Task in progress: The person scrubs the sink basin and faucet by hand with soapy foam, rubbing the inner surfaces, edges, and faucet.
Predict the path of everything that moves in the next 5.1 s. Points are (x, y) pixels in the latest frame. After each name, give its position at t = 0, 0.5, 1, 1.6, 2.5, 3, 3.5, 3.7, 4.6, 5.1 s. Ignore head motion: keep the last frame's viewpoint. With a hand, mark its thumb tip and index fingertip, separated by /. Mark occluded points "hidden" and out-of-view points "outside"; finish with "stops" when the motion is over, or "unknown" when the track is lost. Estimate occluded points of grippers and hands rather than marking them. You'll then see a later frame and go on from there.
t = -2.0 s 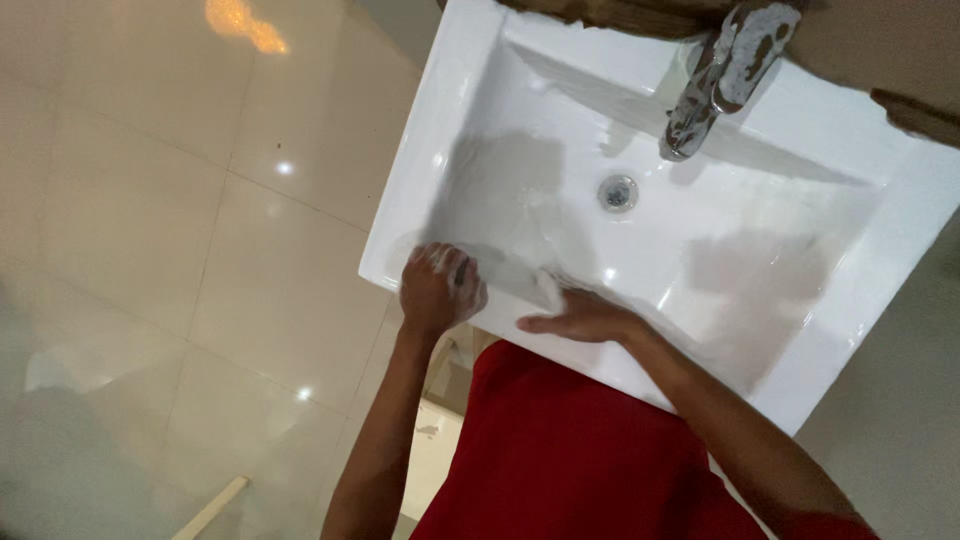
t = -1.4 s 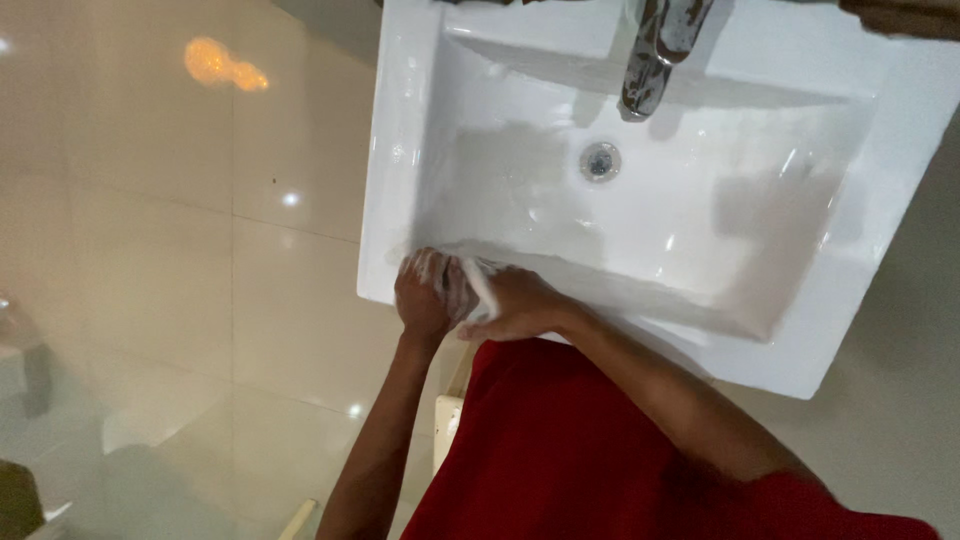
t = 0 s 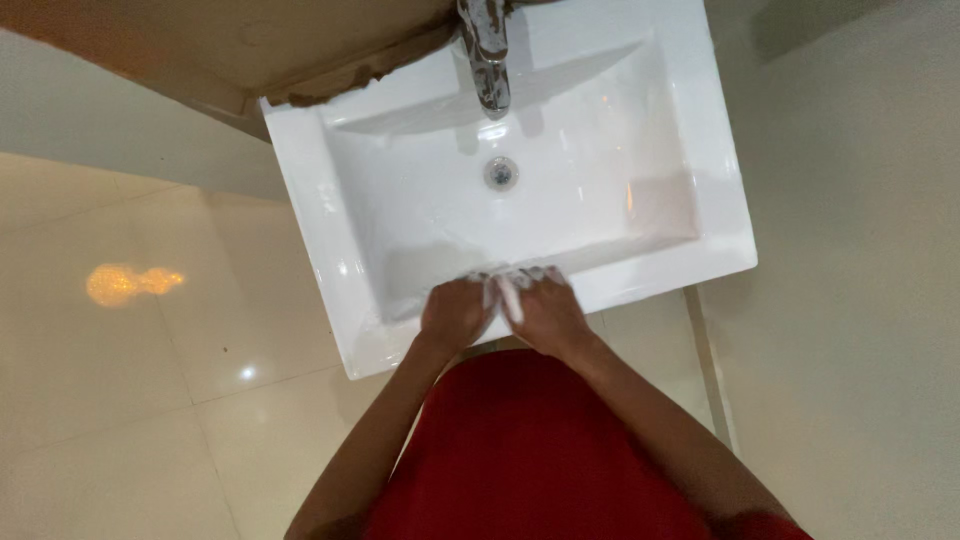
left hand: (502, 290)/(479, 308) (498, 331)/(483, 300) (501, 301)/(473, 307) (497, 273)/(464, 304) (444, 274)/(435, 290) (365, 231)/(332, 190) (378, 249)/(334, 208) (372, 273)/(328, 235) (330, 339)/(305, 317) (339, 314)/(309, 300)
right hand: (504, 299)/(513, 291) (522, 313)/(534, 295) (664, 244)/(664, 258) (575, 239)/(611, 269) (466, 325)/(484, 283) (374, 341)/(405, 303) (463, 309)/(484, 290) (413, 297)/(429, 292) (301, 260)/(309, 213) (302, 278)/(298, 234)

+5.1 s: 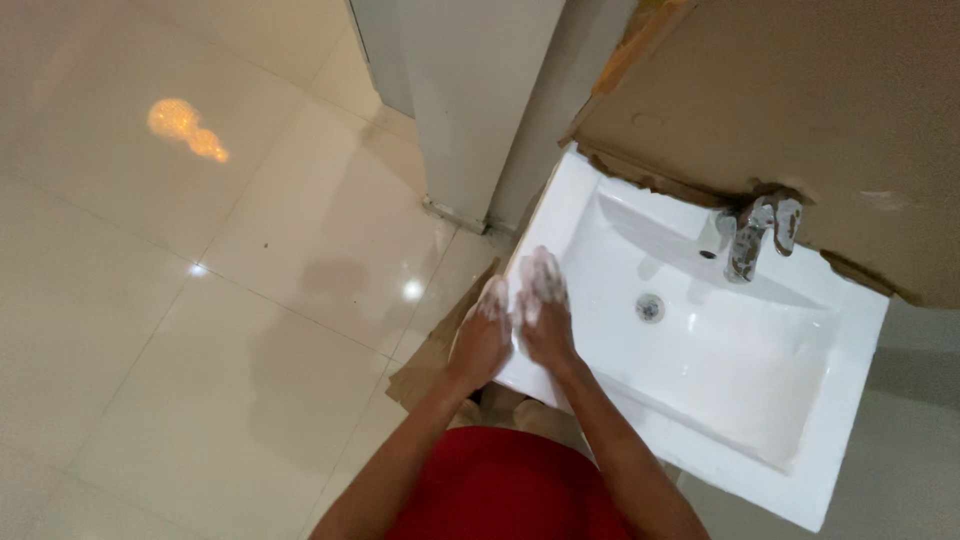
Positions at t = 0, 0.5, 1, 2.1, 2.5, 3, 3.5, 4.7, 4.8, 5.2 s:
left hand: (513, 314)/(491, 285) (593, 215)/(582, 172) (583, 392)/(562, 355) (647, 404)/(595, 384) (689, 427)/(636, 415) (686, 408)/(653, 412) (701, 419)/(671, 422) (693, 416)/(658, 416) (689, 401)/(658, 407) (687, 441)/(646, 405)
right hand: (526, 271)/(546, 239) (549, 359)/(560, 357) (610, 389)/(609, 386) (707, 412)/(688, 407) (739, 445)/(727, 434) (736, 420)/(718, 429) (743, 461)/(721, 429) (741, 490)/(726, 430) (723, 479)/(709, 417) (738, 485)/(722, 439)

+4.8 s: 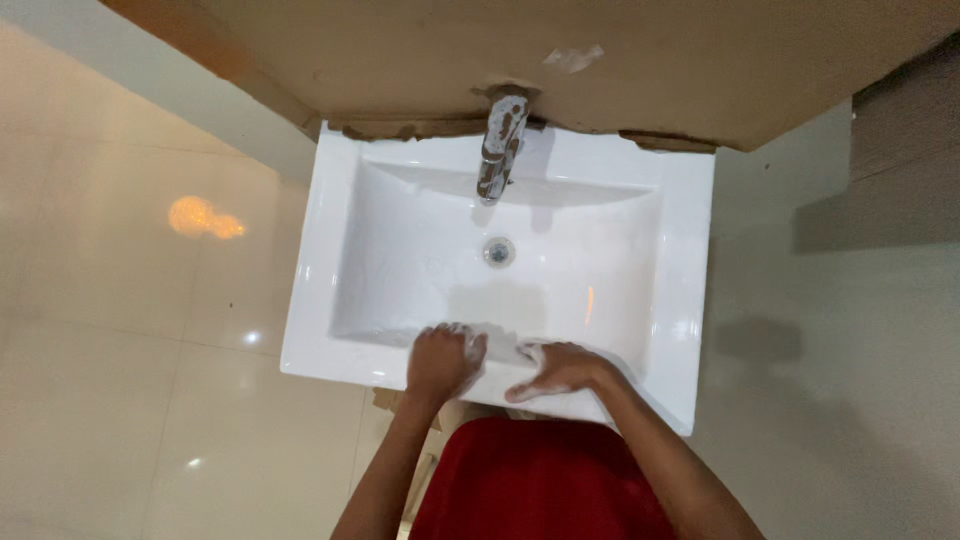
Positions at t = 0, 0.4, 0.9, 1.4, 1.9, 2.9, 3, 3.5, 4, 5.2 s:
left hand: (480, 339)/(465, 353) (472, 378)/(447, 356) (430, 358)/(407, 354) (425, 342)/(395, 364) (409, 353)/(391, 364) (344, 358)/(343, 342) (349, 361)/(350, 335) (424, 352)/(414, 347) (435, 359)/(418, 306) (518, 378)/(503, 336)
right hand: (508, 402)/(523, 345) (524, 403)/(540, 361) (525, 396)/(546, 355) (450, 401)/(470, 349) (388, 395)/(408, 358) (345, 370)/(389, 334) (359, 371)/(402, 335) (439, 336)/(455, 351) (499, 343)/(531, 360) (532, 349)/(533, 346)

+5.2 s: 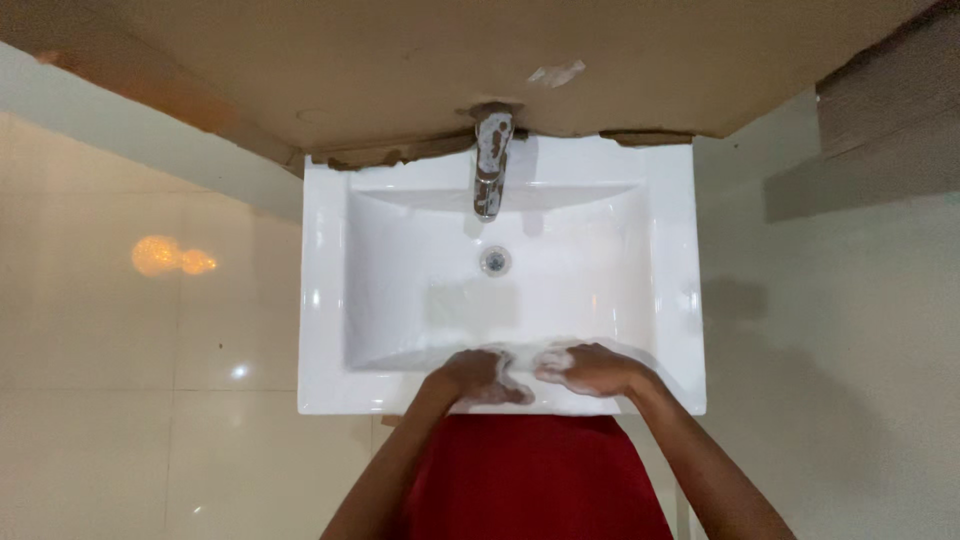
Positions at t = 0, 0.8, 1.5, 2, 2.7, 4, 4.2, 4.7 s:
left hand: (532, 404)/(509, 360) (611, 401)/(580, 364) (659, 362)/(617, 359) (638, 418)/(614, 368) (595, 390)/(556, 383) (426, 402)/(389, 396) (440, 410)/(395, 405) (425, 399)/(395, 397)
right hand: (541, 372)/(539, 366) (605, 373)/(612, 370) (619, 249)/(641, 207) (638, 330)/(659, 294) (617, 356)/(656, 331) (489, 367)/(510, 376) (451, 371)/(483, 392) (451, 384)/(471, 379)

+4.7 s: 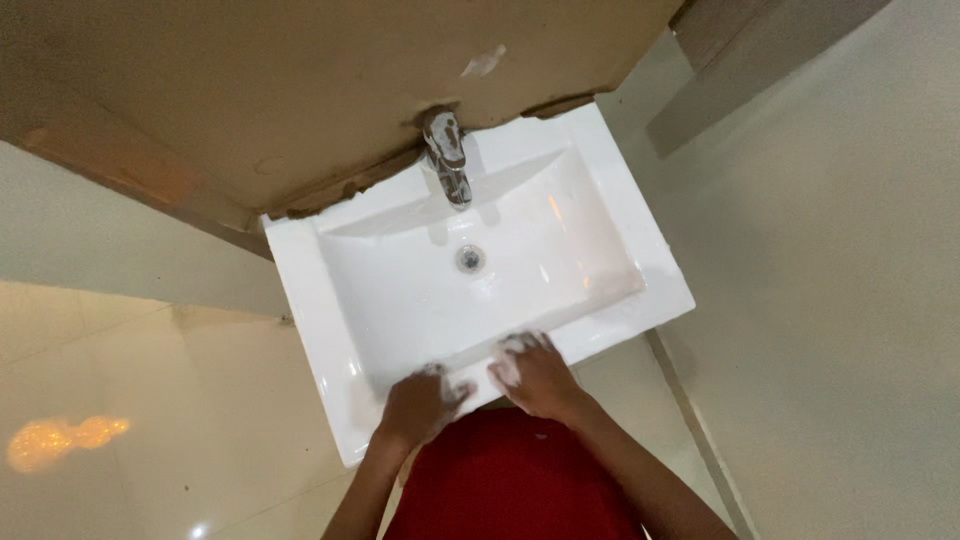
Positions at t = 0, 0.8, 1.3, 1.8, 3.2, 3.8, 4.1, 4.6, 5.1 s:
left hand: (473, 389)/(438, 401) (471, 383)/(443, 403) (506, 367)/(477, 400) (536, 373)/(504, 389) (557, 338)/(534, 357) (555, 333)/(533, 358) (546, 345)/(520, 368) (549, 342)/(529, 364) (478, 359)/(452, 398)
right hand: (495, 364)/(507, 358) (492, 366)/(516, 376) (513, 371)/(511, 362) (559, 347)/(563, 350) (612, 361)/(576, 326) (582, 370)/(556, 330) (596, 370)/(564, 332) (598, 362)/(572, 319) (538, 375)/(520, 332)

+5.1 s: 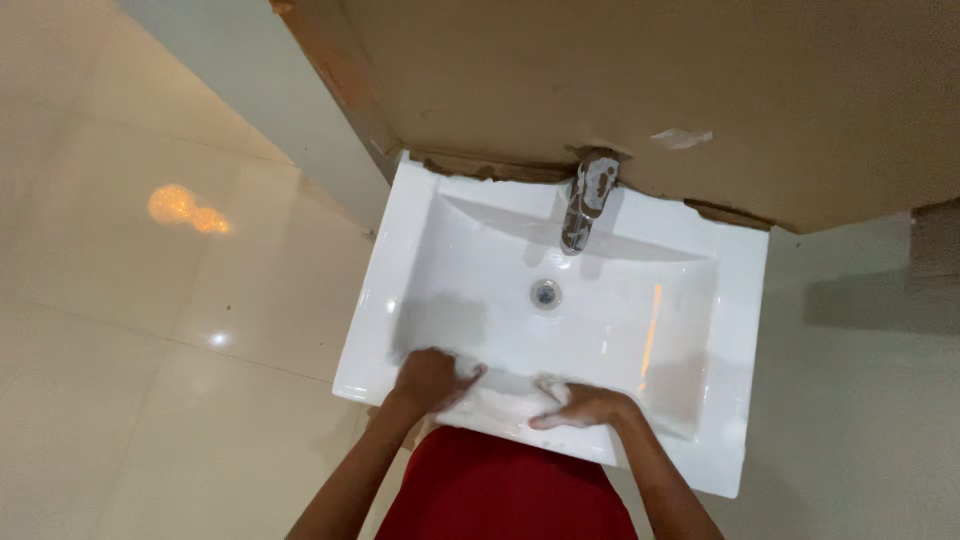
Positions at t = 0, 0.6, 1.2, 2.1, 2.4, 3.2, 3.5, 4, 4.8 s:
left hand: (485, 379)/(444, 396) (428, 365)/(419, 341) (432, 297)/(428, 269) (434, 380)/(424, 368) (443, 383)/(429, 366) (448, 381)/(437, 360) (437, 369)/(430, 355) stops
right hand: (528, 427)/(537, 377) (418, 429)/(448, 382) (508, 392)/(540, 424) (572, 316)/(609, 283) (489, 272)/(527, 248) (424, 265)/(454, 237) (404, 313)/(409, 263) (457, 285)/(476, 244) (478, 320)/(467, 278)

